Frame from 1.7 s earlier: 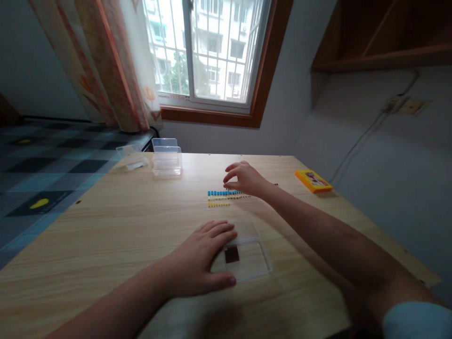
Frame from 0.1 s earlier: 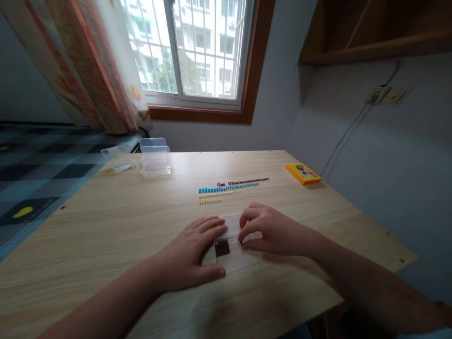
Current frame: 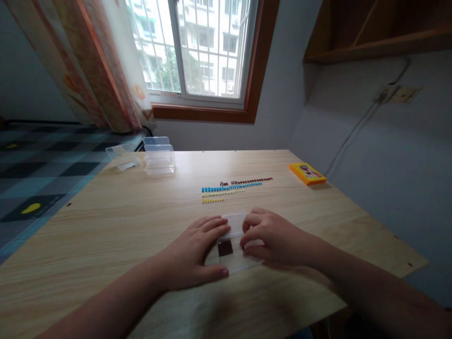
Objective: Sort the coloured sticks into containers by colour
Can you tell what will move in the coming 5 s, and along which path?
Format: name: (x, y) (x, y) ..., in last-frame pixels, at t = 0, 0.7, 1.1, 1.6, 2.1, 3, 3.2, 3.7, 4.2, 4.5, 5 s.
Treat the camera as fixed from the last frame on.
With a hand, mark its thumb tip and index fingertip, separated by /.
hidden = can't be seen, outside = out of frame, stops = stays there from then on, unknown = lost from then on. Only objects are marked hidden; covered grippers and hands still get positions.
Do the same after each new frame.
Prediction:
brown stick: (242, 247) (234, 243) stops
pair of long brown sticks: (221, 184) (221, 184) (221, 184) (221, 184) (221, 184) (221, 184) (221, 184) (219, 183) (240, 231) (240, 250) (239, 251)
right hand: (244, 251)/(243, 252) (240, 249)/(241, 255) (239, 247)/(246, 255) (238, 246)/(242, 253) (241, 222)/(240, 228) (218, 180)/(222, 179) (218, 179)/(223, 179) (215, 182)/(220, 182) (241, 234)/(237, 233) (244, 253)/(241, 256) (245, 250)/(243, 256)

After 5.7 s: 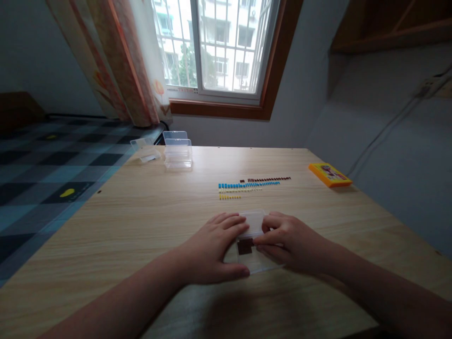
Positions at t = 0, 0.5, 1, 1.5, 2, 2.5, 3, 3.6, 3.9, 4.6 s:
small bunch of brown sticks: (242, 181) (242, 181) (242, 181) (242, 181) (242, 181) (242, 181) (242, 181) (242, 181) (242, 181) (249, 188)
right hand: (261, 248)/(259, 254) (261, 242)/(258, 249) (265, 246)/(263, 254) (269, 244)/(270, 254) (264, 244)/(262, 252) (261, 245)/(261, 253) (261, 245)/(265, 254) (254, 178)/(251, 180) (243, 180)/(245, 179) (249, 189)/(248, 190)

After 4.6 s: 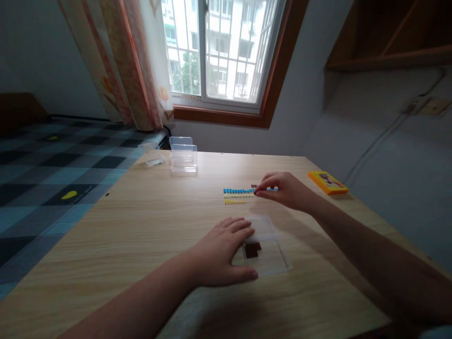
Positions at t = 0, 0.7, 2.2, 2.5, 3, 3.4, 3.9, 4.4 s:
small bunch of brown sticks: (255, 193) (264, 257) (267, 255) (268, 256) (263, 247) stops
right hand: (255, 194)/(253, 196) (267, 257)/(267, 264) (269, 247)/(264, 252) (274, 255)/(270, 263) (270, 249)/(266, 255) stops

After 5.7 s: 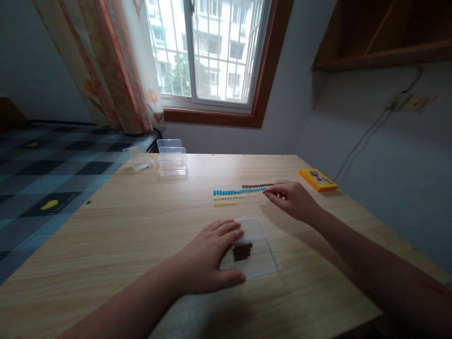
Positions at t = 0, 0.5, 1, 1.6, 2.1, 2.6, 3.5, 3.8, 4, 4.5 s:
short brown stick: (251, 186) (250, 186) (253, 184) (256, 265) (258, 263) stops
short brown stick: (281, 184) (281, 184) (281, 184) (281, 184) (281, 184) (281, 184) (281, 184) (282, 183) (284, 184) (288, 192)
right hand: (267, 195)/(263, 196) (250, 186)/(250, 186) (255, 185)/(252, 186) (263, 264)/(262, 273) (268, 262)/(262, 273) (266, 257)/(259, 262) (283, 178)/(285, 177) (281, 181)/(284, 181) (282, 183)/(285, 184) (288, 194)/(287, 194)

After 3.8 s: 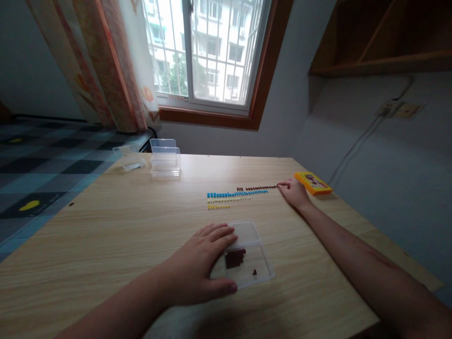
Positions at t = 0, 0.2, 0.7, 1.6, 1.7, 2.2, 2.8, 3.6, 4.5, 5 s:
short brown stick: (254, 272) (254, 272) (254, 272) hidden hidden hidden hidden hidden (255, 274) (245, 270)
short brown stick: (277, 186) (279, 188) (283, 196) (246, 267) (245, 269) (244, 270) (240, 267) (240, 268) hidden hidden
right hand: (277, 184)/(280, 184) (278, 186)/(281, 187) (283, 197)/(283, 198) (254, 266)/(250, 273) (254, 268)/(249, 275) (254, 274)/(250, 281) (249, 269)/(247, 275) (251, 273)/(249, 279) (265, 274)/(260, 281) (254, 273)/(248, 278)

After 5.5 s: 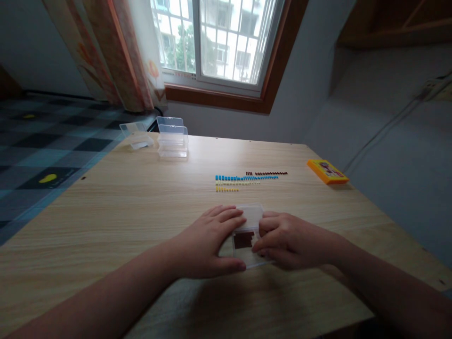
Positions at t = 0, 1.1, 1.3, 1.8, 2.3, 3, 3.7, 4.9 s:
short brown stick: (253, 250) (261, 255) (256, 246) (252, 242) (253, 241) stops
right hand: (263, 253)/(257, 258) (276, 256)/(264, 262) (271, 247)/(259, 253) (269, 245)/(256, 250) (268, 244)/(257, 249) (257, 240)/(257, 245) stops

